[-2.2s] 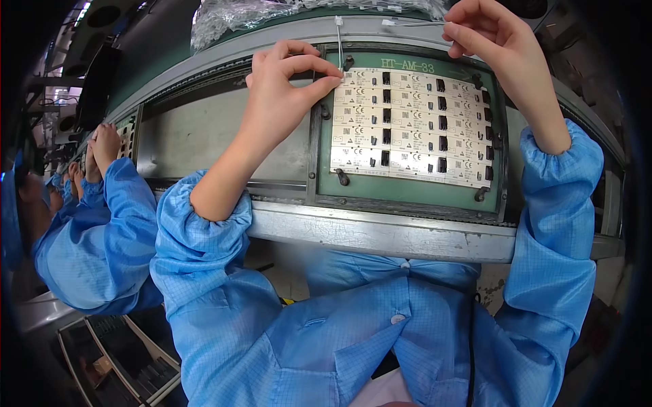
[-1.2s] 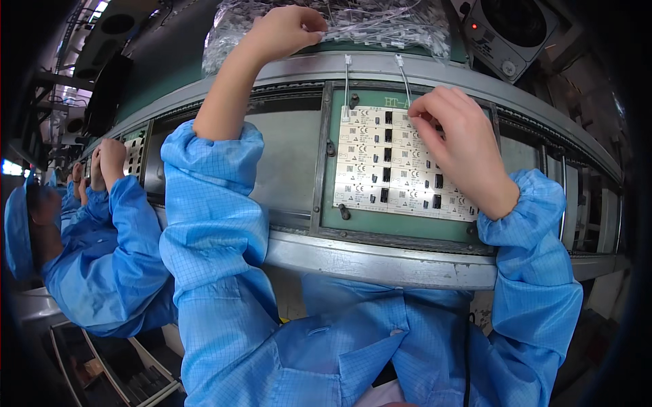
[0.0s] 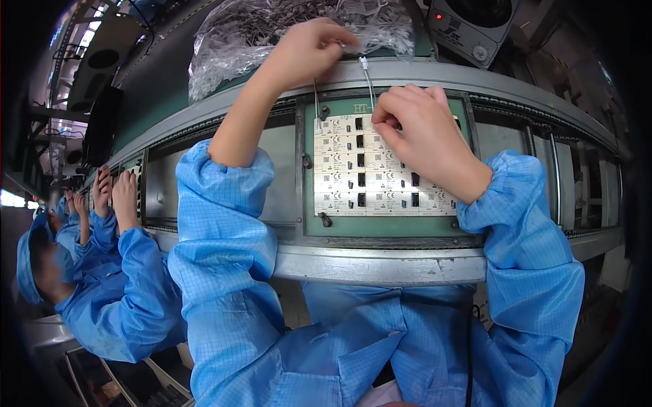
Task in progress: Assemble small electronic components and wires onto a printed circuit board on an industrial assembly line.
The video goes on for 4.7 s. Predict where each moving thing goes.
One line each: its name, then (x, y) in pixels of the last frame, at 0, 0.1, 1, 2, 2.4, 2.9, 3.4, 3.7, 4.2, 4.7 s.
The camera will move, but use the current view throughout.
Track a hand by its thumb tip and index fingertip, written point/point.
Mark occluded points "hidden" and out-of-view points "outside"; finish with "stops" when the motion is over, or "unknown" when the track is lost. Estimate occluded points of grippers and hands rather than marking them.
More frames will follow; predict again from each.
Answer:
clear plastic bag of wires: (290, 25) (299, 27) (314, 16) (309, 18) (298, 17) (295, 22) (271, 43) stops
left hand: (338, 46)/(352, 39) (331, 32)/(336, 27) (343, 32)/(348, 14) (297, 16)/(295, 1) outside (271, 27)/(283, 1) (246, 79)/(249, 59) (276, 41)/(270, 35) (258, 33)/(259, 31) (313, 111)/(307, 102)

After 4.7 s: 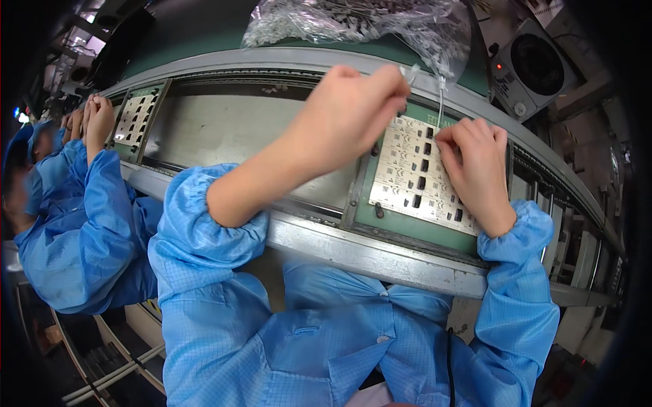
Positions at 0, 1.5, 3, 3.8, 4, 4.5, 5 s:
wire with white connector: (404, 79) (396, 100) (404, 110) stops
wire with white connector: hidden hidden (483, 123) (487, 129) (488, 130) stops
left hand: (400, 105)/(400, 95) (380, 136)/(380, 134) (360, 29)/(366, 20) (389, 152)/(390, 149) (381, 152)/(385, 148) (381, 178)/(392, 173) (356, 8)/(353, 3)
right hand: (446, 144)/(446, 140) (532, 40)/(520, 34) (482, 156)/(484, 153) (353, 3)/(351, 1) outside outside (513, 152)/(505, 132)

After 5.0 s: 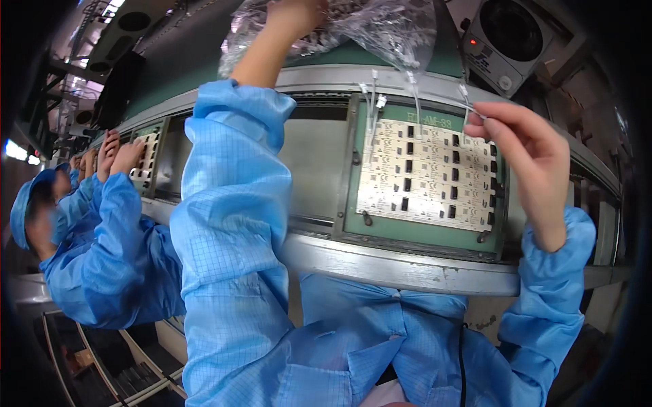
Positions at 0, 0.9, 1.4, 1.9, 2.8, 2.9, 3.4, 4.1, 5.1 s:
wire with white connector: (474, 110) (412, 110) (423, 114) stops
wire with white connector: hidden hidden (374, 130) (379, 150) (376, 141) (377, 135) (372, 144) stops
wire with white connector: hidden hidden hidden hidden (490, 110) (495, 108) (437, 134) (427, 133) hidden
left hand: (319, 15)/(317, 10) outside (359, 176)/(357, 172) (357, 182)/(366, 175) (363, 189)/(368, 183) (361, 184)/(368, 175) (305, 28)/(303, 22) outside (363, 201)/(370, 199)
right hand: (492, 125)/(478, 104) (433, 155)/(432, 152) (374, 24)/(373, 18) outside (509, 130)/(500, 125) (507, 132)/(504, 130) (444, 175)/(441, 170) (437, 175)/(438, 175) (321, 19)/(319, 17)

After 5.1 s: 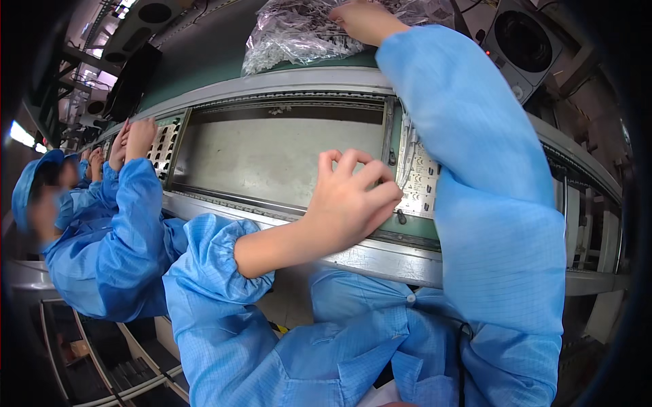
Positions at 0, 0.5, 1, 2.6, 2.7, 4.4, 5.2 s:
wire with white connector: (409, 161) (411, 162) (411, 157) hidden hidden hidden (422, 173)
wire with white connector: hidden hidden hidden (494, 134) (493, 133) (504, 143) (504, 143)
wire with white connector: hidden hidden hidden (465, 122) (463, 127) (474, 158) (470, 166)
left hand: (388, 200)/(396, 198) (383, 200)/(396, 199) (383, 198)/(392, 195) (470, 171)/(477, 169) (467, 174)/(474, 171) (454, 192)/(455, 190) (447, 223)/(457, 208)
right hand: (348, 25)/(346, 23) outside outside (494, 166)/(496, 164) (494, 165)/(496, 163) (550, 24)/(543, 16) (564, 179)/(557, 158)

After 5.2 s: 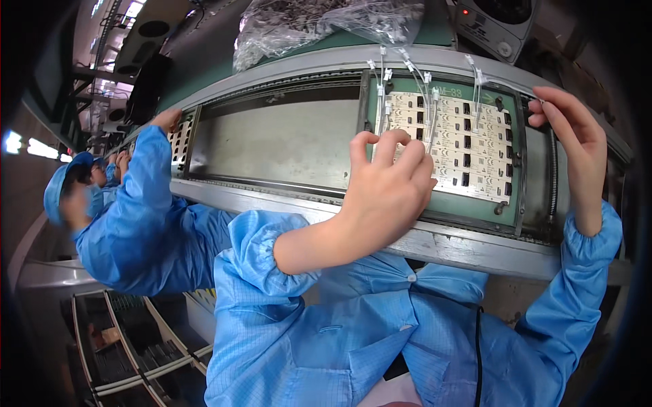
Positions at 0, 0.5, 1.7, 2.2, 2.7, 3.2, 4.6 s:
wire with white connector: (541, 103) (484, 93) (471, 110) stops
wire with white connector: hidden hidden (430, 106) (431, 114) hidden hidden (423, 128)
left hand: (418, 183)/(424, 165) (251, 40)/(264, 26) (427, 156)/(424, 151) (443, 173)/(453, 162) (460, 195)/(454, 191) (428, 162)/(434, 156) (375, 103)/(395, 76)
right hand: (544, 112)/(531, 92) (509, 125)/(507, 119) (487, 151)/(479, 141) (392, 20)/(381, 16) (326, 19)/(327, 15) outside (503, 153)/(499, 143)

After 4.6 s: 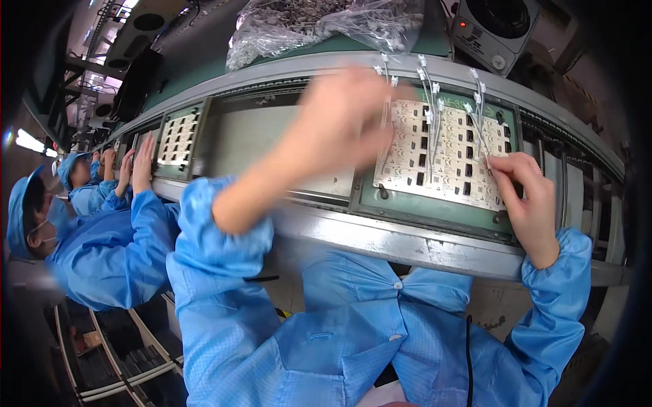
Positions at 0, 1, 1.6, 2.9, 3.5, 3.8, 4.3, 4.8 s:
wire with white connector: (479, 132) (473, 145) (475, 145) (475, 145) (475, 145) hidden hidden hidden
left hand: (378, 117)/(401, 92) outside (462, 187)/(466, 183) (428, 210)/(425, 172) (388, 104)/(390, 94) (369, 119)/(378, 110) (389, 110)/(390, 104) (469, 104)/(470, 87)
right hand: (499, 171)/(496, 162) (482, 181)/(486, 181) (498, 175)/(493, 168) (521, 133)/(518, 125) (495, 138)/(488, 126) (481, 139)/(469, 131) (498, 141)/(484, 133) (493, 86)/(486, 78)

